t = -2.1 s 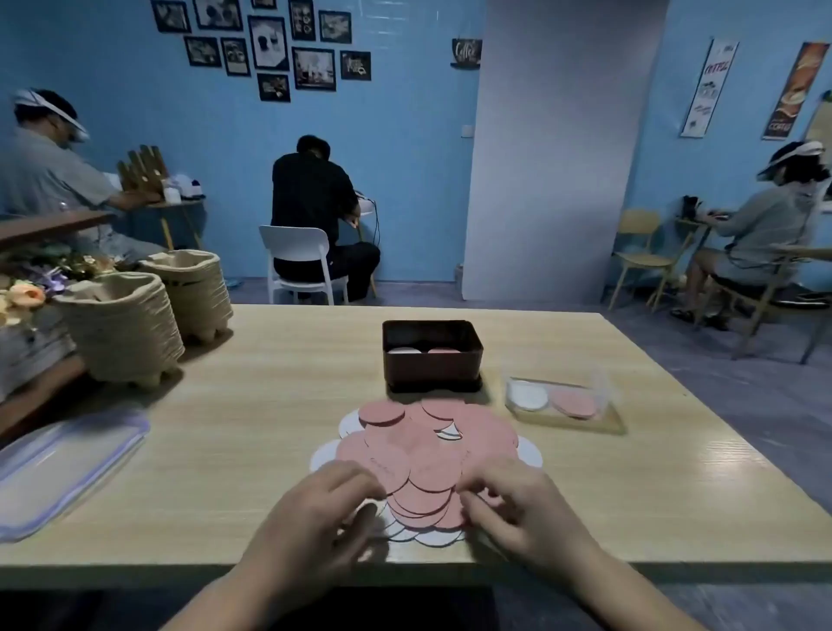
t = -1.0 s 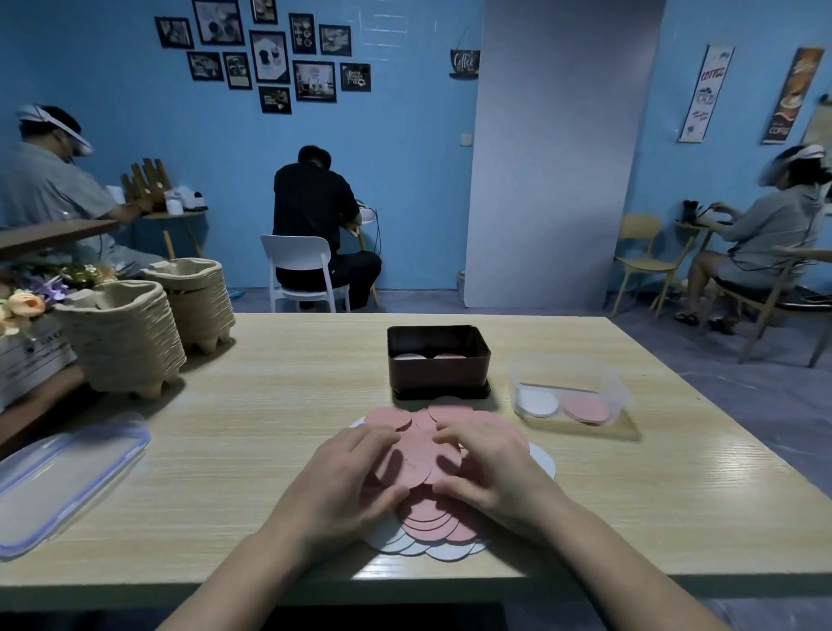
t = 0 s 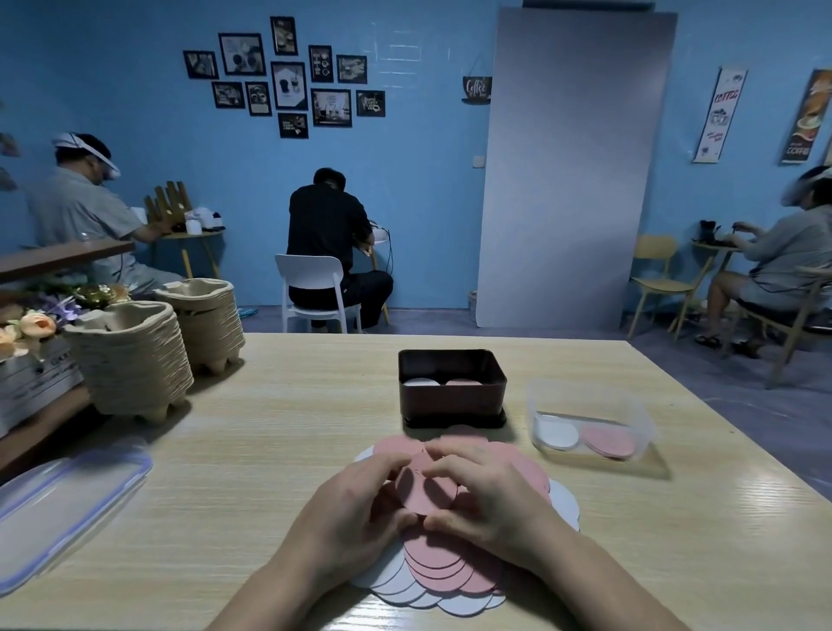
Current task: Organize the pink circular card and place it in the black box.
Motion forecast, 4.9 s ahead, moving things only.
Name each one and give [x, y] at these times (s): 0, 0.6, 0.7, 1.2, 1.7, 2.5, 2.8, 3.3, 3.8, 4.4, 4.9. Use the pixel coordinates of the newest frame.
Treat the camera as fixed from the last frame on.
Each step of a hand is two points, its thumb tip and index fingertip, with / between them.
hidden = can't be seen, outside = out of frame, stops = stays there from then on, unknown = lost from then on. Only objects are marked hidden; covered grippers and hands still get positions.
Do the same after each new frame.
stack of pink round cards: [425, 487] [462, 473] [462, 473] [448, 455] [450, 457] [423, 466] [428, 455] [430, 444] [442, 451] [447, 447] [428, 457]
left hand: [414, 518]/[419, 464] [411, 489]/[406, 448] [407, 480]/[404, 447] [393, 463]/[385, 443] [394, 468]/[385, 424] [413, 495]/[416, 448] [398, 479]/[402, 463] [407, 472]/[406, 442] [402, 499]/[398, 448] [408, 469]/[397, 424] [424, 486]/[415, 443]
right hand: [423, 523]/[422, 474] [454, 498]/[460, 460] [453, 499]/[459, 460] [441, 479]/[444, 440] [442, 483]/[447, 442] [421, 496]/[421, 455] [425, 487]/[435, 461] [427, 473]/[428, 431] [439, 480]/[441, 433] [441, 479]/[443, 443] [433, 487]/[433, 455]

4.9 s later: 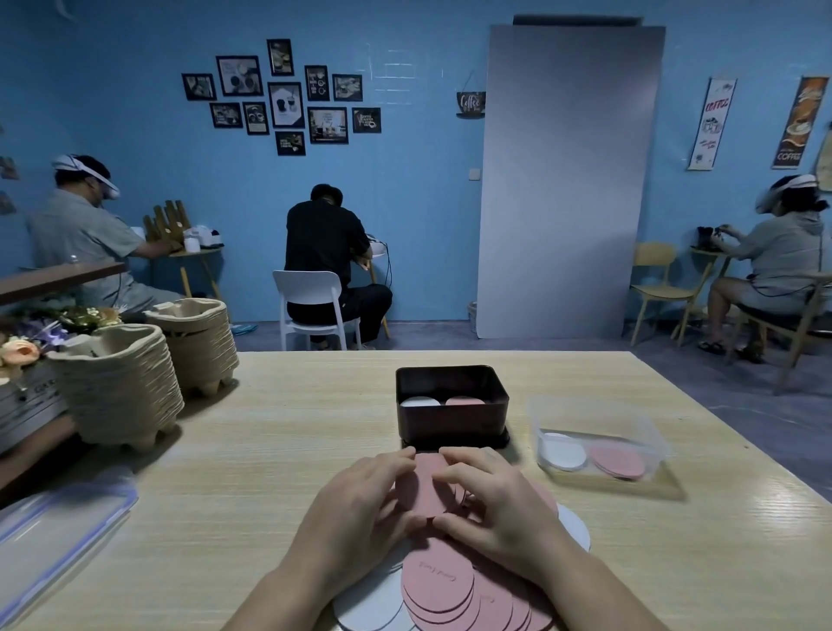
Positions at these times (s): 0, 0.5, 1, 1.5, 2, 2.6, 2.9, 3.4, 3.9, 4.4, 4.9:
stack of pink round cards: [428, 485] [432, 484] [458, 465] [459, 481] [466, 471] [465, 470] [444, 470] [447, 471] [451, 475] [454, 455] [471, 372]
left hand: [424, 517]/[414, 470] [412, 510]/[413, 466] [425, 540]/[417, 483] [425, 540]/[431, 467] [416, 508]/[408, 460] [410, 501]/[402, 470] [426, 507]/[419, 465] [421, 507]/[424, 468] [421, 500]/[428, 472] [431, 483]/[436, 454] [417, 407]/[424, 392]
right hand: [434, 518]/[433, 482] [432, 522]/[432, 478] [455, 499]/[460, 463] [456, 515]/[459, 479] [463, 506]/[468, 477] [458, 504]/[464, 473] [451, 505]/[454, 470] [448, 504]/[452, 471] [446, 509]/[453, 474] [453, 483]/[462, 459] [466, 388]/[478, 378]

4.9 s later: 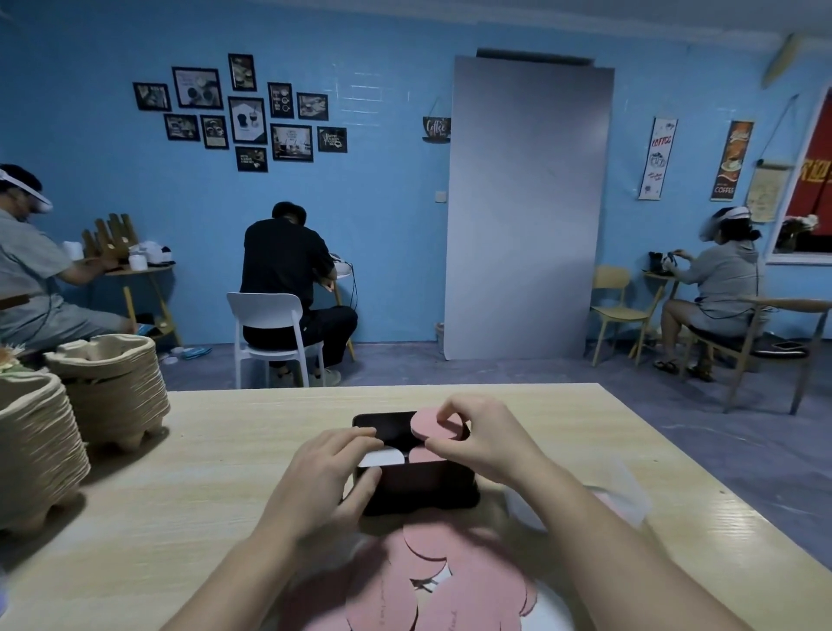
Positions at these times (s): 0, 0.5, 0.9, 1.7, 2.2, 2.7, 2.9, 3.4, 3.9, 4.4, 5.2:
stack of pink round cards: [437, 424] [428, 441] [424, 450] [430, 452] stops
stack of pink round cards: hidden hidden hidden hidden [385, 594] [382, 598] [380, 598] [398, 563] [388, 570] [379, 561] [386, 566]
left hand: [374, 469]/[383, 448] [372, 482]/[381, 462] [370, 480]/[379, 463] [371, 469]/[382, 448] [339, 568]/[346, 538] outside/[343, 572] outside/[347, 565] [344, 619]/[335, 526] [392, 620]/[380, 517] [368, 604]/[369, 551] [365, 598]/[377, 561]
right hand: [431, 442]/[444, 428] [418, 445]/[438, 434] [421, 457]/[427, 445] [452, 427]/[435, 426] [413, 548]/[403, 536] [408, 624]/[377, 581] outside/[376, 584] [401, 600]/[397, 548] [395, 603]/[394, 575] [403, 591]/[404, 566] [385, 613]/[396, 572]

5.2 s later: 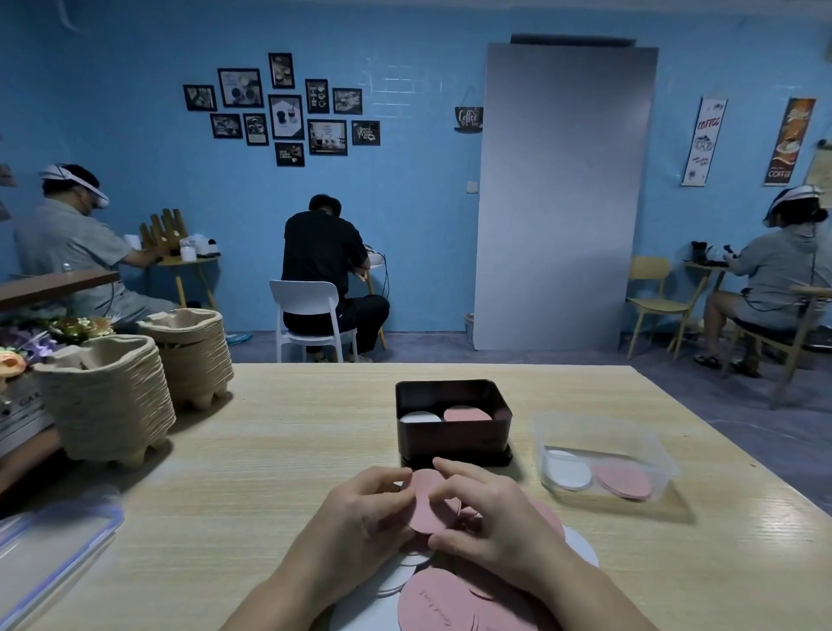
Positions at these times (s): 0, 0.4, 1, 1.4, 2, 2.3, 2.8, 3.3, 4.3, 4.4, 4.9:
stack of pink round cards: [430, 501] [430, 501] [454, 502] [455, 503] [460, 492] [438, 500] [436, 497] [435, 502] [457, 496] [456, 496] [437, 502]
left hand: [413, 526]/[422, 497] [410, 511]/[418, 504] [418, 538]/[418, 481] [420, 536]/[408, 514] [412, 523]/[400, 479] [423, 537]/[412, 505] [418, 535]/[414, 501] [410, 529]/[413, 510] [409, 523]/[401, 478] [411, 523]/[402, 486] [431, 536]/[426, 498]
right hand: [430, 538]/[439, 507] [431, 539]/[442, 507] [446, 540]/[462, 508] [446, 543]/[465, 512] [451, 526]/[461, 496] [443, 537]/[445, 495] [437, 534]/[447, 502] [432, 543]/[439, 505] [450, 536]/[462, 499] [449, 537]/[459, 500] [431, 537]/[438, 507]

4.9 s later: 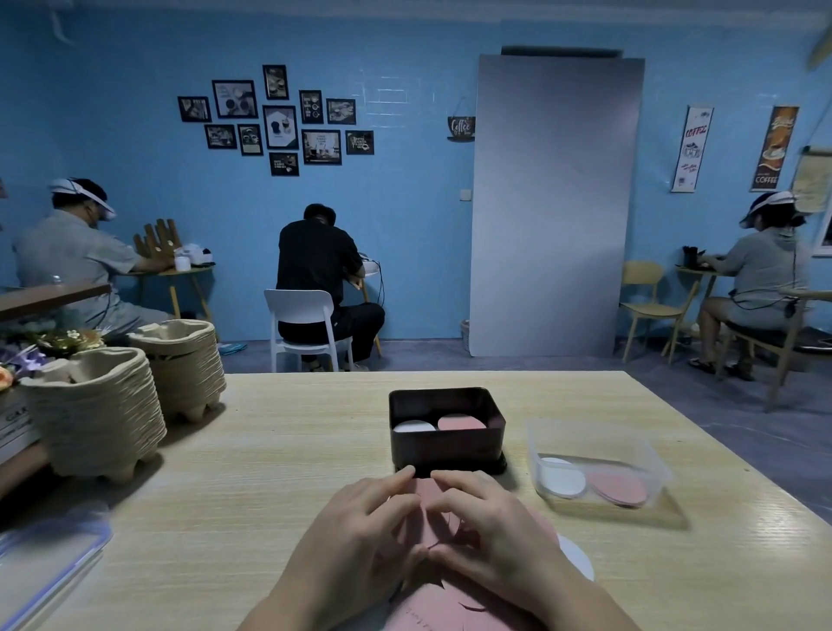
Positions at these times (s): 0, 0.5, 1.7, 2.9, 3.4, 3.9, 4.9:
stack of pink round cards: [430, 513] [431, 510] [450, 497] [496, 500] [500, 492] [477, 496] [474, 495]
left hand: [425, 548]/[419, 509] [419, 547]/[413, 507] [412, 534]/[410, 499] [458, 526]/[440, 502] [439, 511]/[431, 480] [464, 518]/[458, 506] [452, 518]/[456, 492]
right hand: [425, 549]/[431, 518] [428, 550]/[436, 514] [445, 536]/[459, 504] [489, 530]/[507, 506] [493, 525]/[509, 502] [477, 534]/[484, 502] [468, 536]/[488, 506]

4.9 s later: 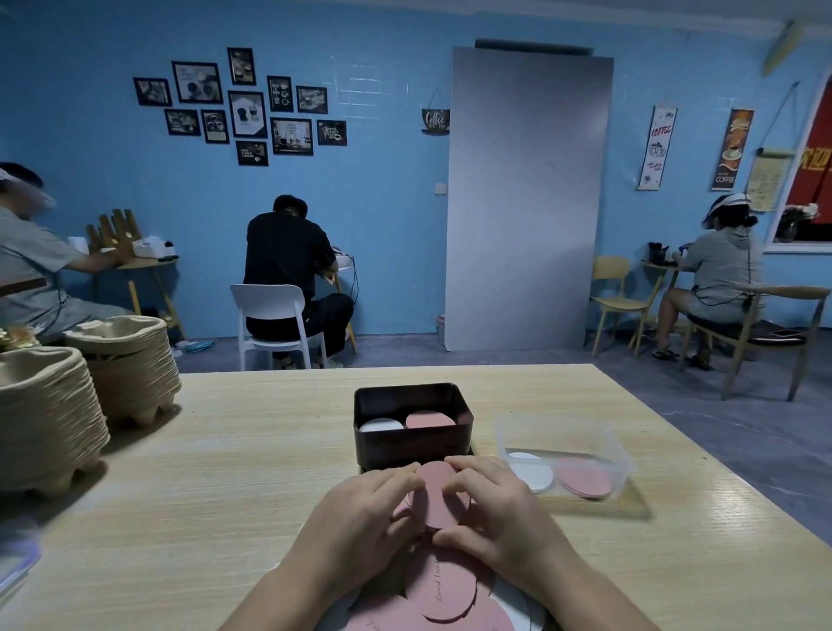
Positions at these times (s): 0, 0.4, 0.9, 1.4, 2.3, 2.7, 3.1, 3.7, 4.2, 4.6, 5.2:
stack of pink round cards: [439, 494] [437, 493] [447, 445] [432, 398] [432, 418] stops
pink round card: [441, 583] [441, 583] [441, 583] [441, 583] [441, 583] [441, 583] [441, 583] [441, 583] [442, 578] [446, 566] [479, 514]
left hand: [417, 520]/[421, 492] [414, 520]/[416, 503] [402, 471]/[407, 443] [381, 431]/[388, 417] [385, 418]/[395, 429] [426, 432]/[420, 435] [392, 446]/[396, 425] [420, 528]/[422, 494] [416, 526]/[416, 499] [411, 521]/[413, 500] [442, 575]/[438, 520]
right hand: [432, 538]/[454, 505] [435, 534]/[446, 503] [446, 477]/[458, 451] [427, 410]/[444, 399] [444, 397]/[444, 405] [454, 400]/[452, 412] [451, 408]/[450, 414] [491, 531]/[475, 515] [458, 597]/[413, 546] [452, 592]/[432, 543] [477, 541]/[481, 507]

